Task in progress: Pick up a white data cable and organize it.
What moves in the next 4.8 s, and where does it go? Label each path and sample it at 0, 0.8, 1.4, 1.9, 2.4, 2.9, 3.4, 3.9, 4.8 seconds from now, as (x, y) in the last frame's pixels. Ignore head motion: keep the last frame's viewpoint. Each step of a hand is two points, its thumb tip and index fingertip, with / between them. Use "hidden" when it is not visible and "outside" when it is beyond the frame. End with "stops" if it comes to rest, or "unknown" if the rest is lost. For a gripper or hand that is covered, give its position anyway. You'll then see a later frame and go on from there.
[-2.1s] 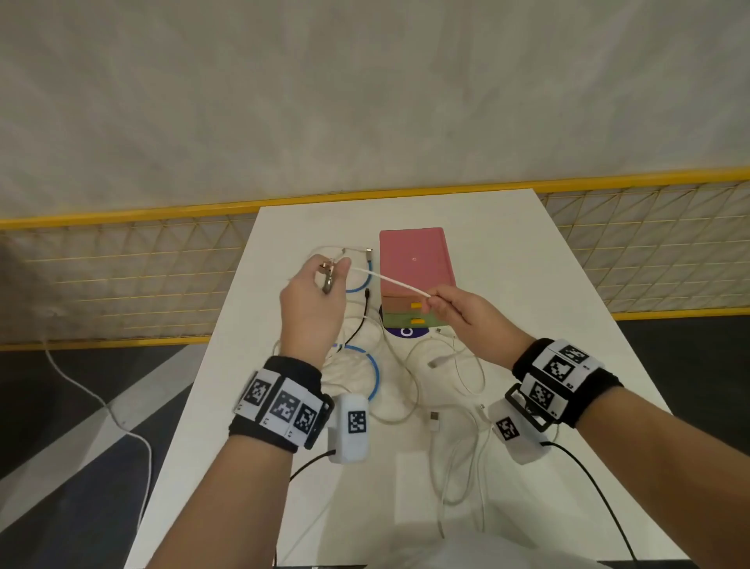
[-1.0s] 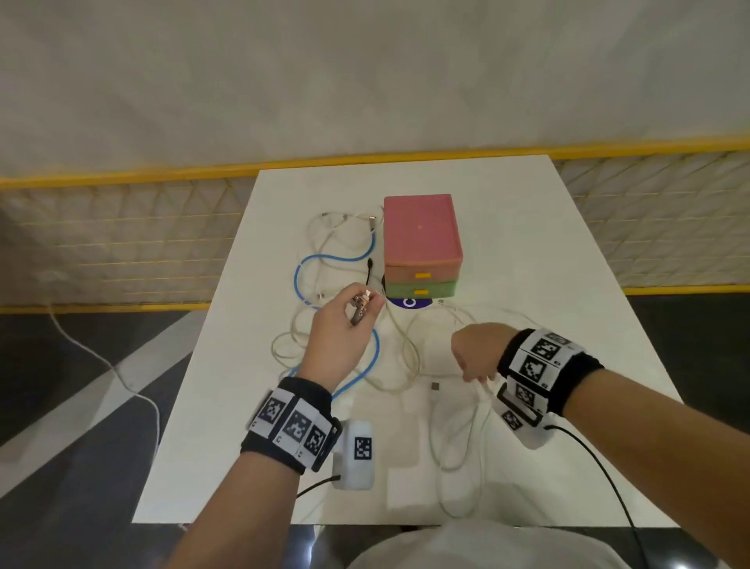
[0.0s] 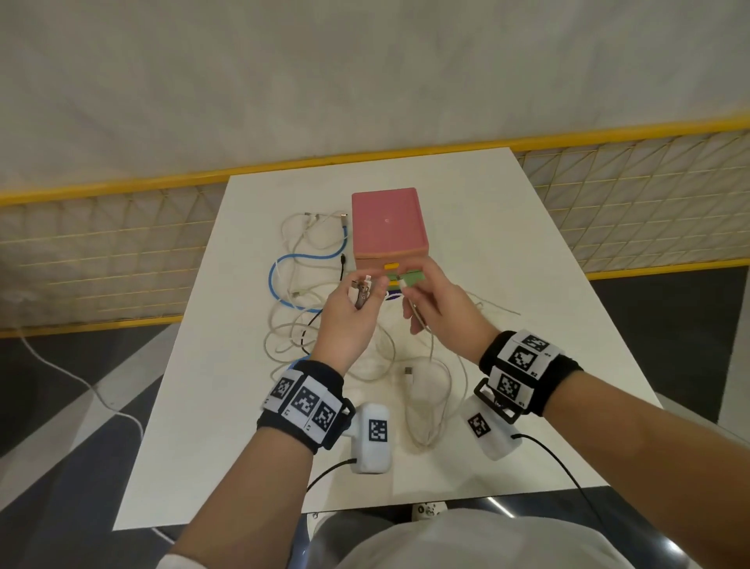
bundle of white, blue and black cables: (322, 299) (317, 285) (322, 285) (325, 296) (327, 287) (326, 293) (310, 300) (305, 283) (314, 273)
white data cable: (428, 381) (424, 354) (420, 316) (409, 260) (397, 249) (369, 255) (311, 205) hidden hidden
thin white data cable: (463, 370) (463, 370) (463, 370) (463, 370) (463, 370) (463, 370) (463, 370) (463, 370) (452, 341)
left hand: (385, 275)/(385, 274) (291, 200)/(295, 238) (352, 264)/(348, 275) (324, 232)/(311, 246) (327, 217)/(318, 234) (319, 216)/(311, 223) (262, 228)/(256, 226) (335, 259)/(326, 261) (367, 249)/(363, 259)
right hand: (408, 288)/(400, 273) (452, 317)/(445, 326) (426, 252)/(427, 264) (422, 258)/(412, 270) (410, 256)/(413, 274) (401, 279)/(403, 294) (340, 176)/(307, 168) (439, 281)/(440, 286) (460, 258)/(457, 265)

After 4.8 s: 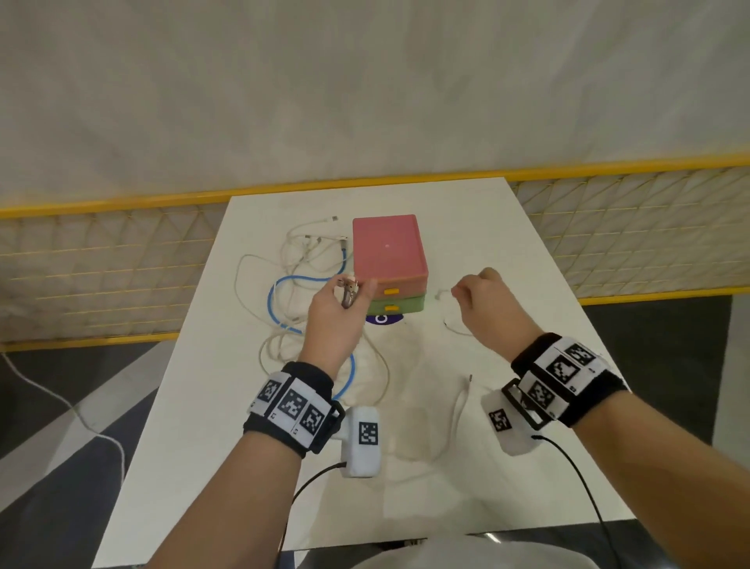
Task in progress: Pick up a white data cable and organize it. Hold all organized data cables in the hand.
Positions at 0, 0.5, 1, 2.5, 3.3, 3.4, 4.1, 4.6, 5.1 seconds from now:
bundle of white, blue and black cables: (316, 299) (315, 294) (310, 300) (316, 292) (370, 331) (375, 330) (375, 333) (390, 340) (392, 354)
thin white data cable: (459, 375) (440, 394) (438, 390) (418, 246) (490, 262) (496, 261) (507, 276) (503, 276) (500, 288)
left hand: (370, 276)/(366, 286) (375, 247)/(376, 271) (396, 269)/(388, 280) (377, 250)/(373, 246) (411, 239)/(415, 254) (428, 250)/(417, 249) (430, 246)/(417, 254) (396, 239)/(403, 241) (440, 282)/(439, 297)
right hand: (460, 286)/(457, 293) (397, 321)/(393, 327) (423, 264)/(423, 281) (401, 267)/(400, 185) (373, 285)/(367, 283) (371, 274)/(363, 271) (365, 280)/(364, 254) (382, 295)/(400, 323) (400, 317)/(410, 327)

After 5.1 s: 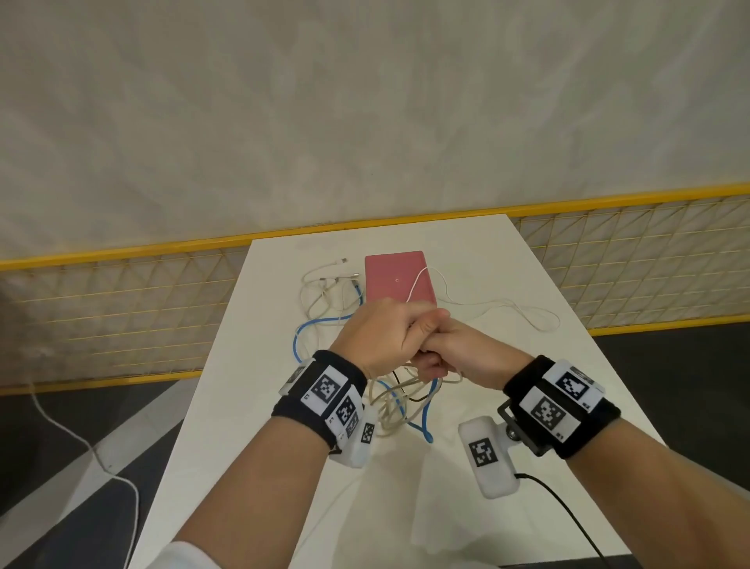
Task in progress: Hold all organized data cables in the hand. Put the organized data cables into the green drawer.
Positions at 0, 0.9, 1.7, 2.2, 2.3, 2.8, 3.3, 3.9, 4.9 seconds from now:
bundle of white, blue and black cables: (404, 375) (400, 315) (395, 303) (406, 299) (405, 296) (380, 281) (396, 322) (413, 279) (393, 227)
left hand: (444, 308)/(446, 323) (329, 253)/(347, 265) (335, 255)/(341, 300) (381, 253)/(357, 305) (363, 247)/(341, 298) (332, 217)/(321, 274) (421, 278)/(410, 269) (386, 241)/(364, 272) (324, 191)/(322, 237)
right hand: (410, 342)/(419, 350) (417, 303)/(427, 322) (427, 302)/(432, 317) (426, 307)/(435, 312) (447, 312)/(455, 312) (412, 302)/(407, 300) (405, 292)/(386, 293) (422, 306)/(433, 247) (493, 312)/(493, 271)

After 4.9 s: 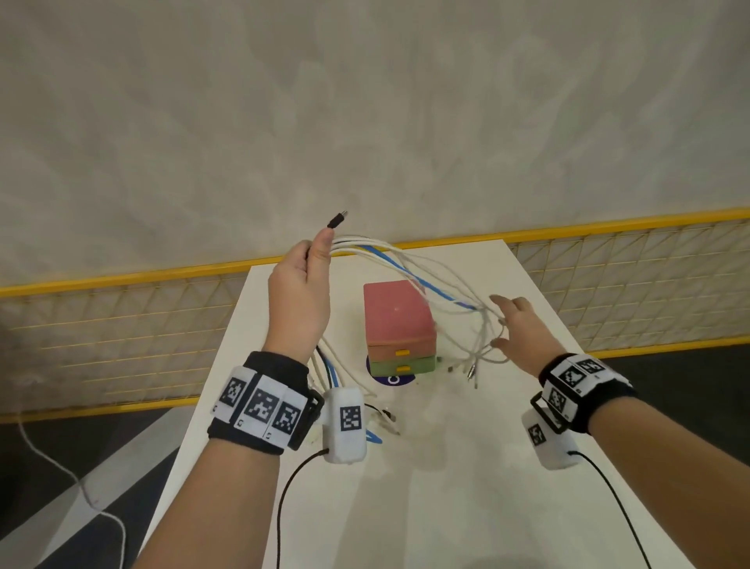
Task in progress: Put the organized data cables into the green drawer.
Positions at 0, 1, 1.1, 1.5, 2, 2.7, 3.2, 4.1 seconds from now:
bundle of white, blue and black cables: (393, 264) (371, 263) (377, 266) (373, 247) (439, 361) (433, 348) (446, 337) (434, 360)
left hand: (324, 229)/(322, 274) (288, 200)/(303, 243) (291, 206)/(307, 248) (291, 213)/(307, 254) (407, 281)/(408, 303) (397, 342)/(397, 349) (398, 349)/(381, 359) (430, 363)/(428, 356)
right hand: (494, 343)/(492, 301) (485, 384)/(493, 384) (488, 384)/(498, 376) (508, 345)/(484, 310) (403, 322)/(380, 270) (450, 341)/(423, 282) (480, 328)/(473, 324) (436, 355)/(434, 351)

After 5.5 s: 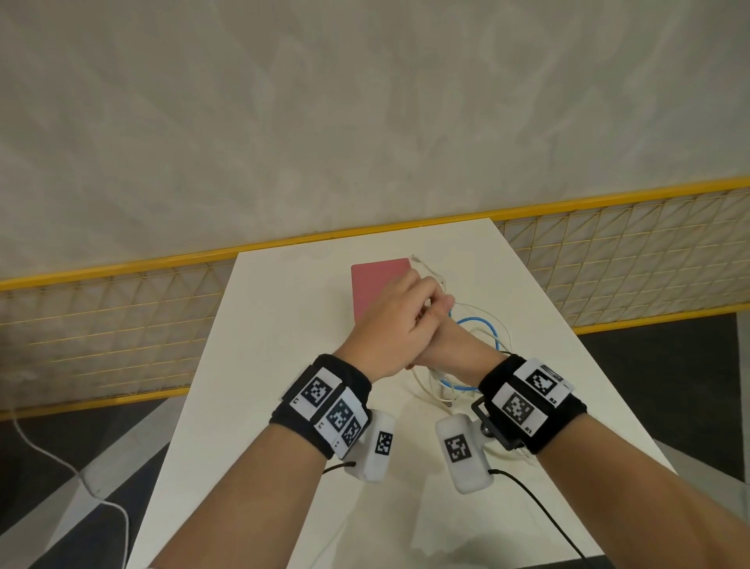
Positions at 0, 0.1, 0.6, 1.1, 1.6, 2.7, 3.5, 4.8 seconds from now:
bundle of white, blue and black cables: (455, 346) (456, 349) (459, 354) (444, 347) (445, 336) (363, 324) (379, 354) (377, 339)
left hand: (447, 295)/(435, 311) (445, 304)/(439, 312) (445, 307)/(431, 321) (432, 308)/(424, 280) (420, 319)/(393, 335) (326, 245)/(345, 278) (390, 308)/(377, 327) (401, 303)/(395, 321)
right hand: (395, 346)/(395, 333) (394, 349)/(394, 323) (403, 357)/(433, 269) (414, 346)/(420, 357) (439, 323)/(461, 336) (397, 395)/(403, 319) (416, 345)/(398, 353) (384, 342)/(384, 339)

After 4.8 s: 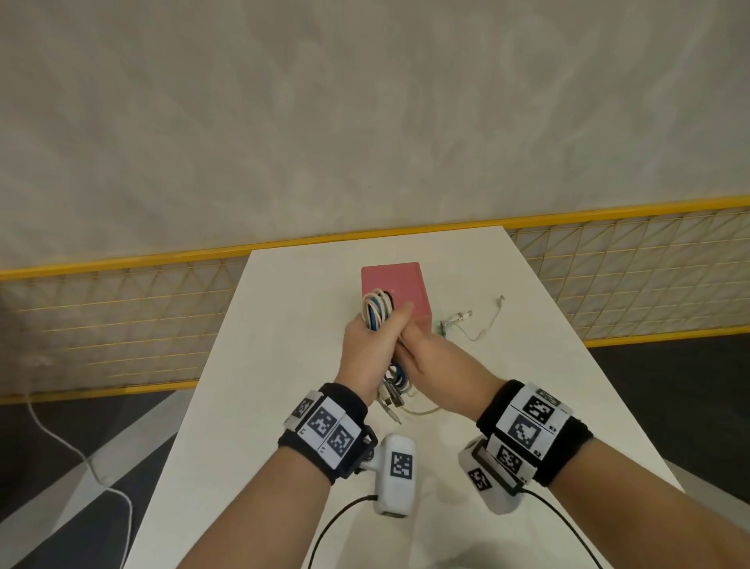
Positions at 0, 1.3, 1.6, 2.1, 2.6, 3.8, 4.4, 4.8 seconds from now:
bundle of white, blue and black cables: (384, 340) (391, 357) (379, 335) (376, 337) (338, 321) (377, 339) (365, 322) (334, 311)
left hand: (410, 305)/(403, 323) (422, 356)/(403, 361) (393, 317)/(389, 323) (405, 304)/(398, 318) (356, 275)/(347, 293) (399, 328)/(393, 327) (388, 301)/(382, 307) (350, 286)/(346, 288)
right hand: (391, 344)/(391, 340) (413, 336)/(394, 299) (411, 323)/(411, 325) (391, 340)/(383, 334) (411, 370)/(406, 378) (424, 332)/(429, 339) (383, 340)/(372, 324) (411, 361)/(396, 346)

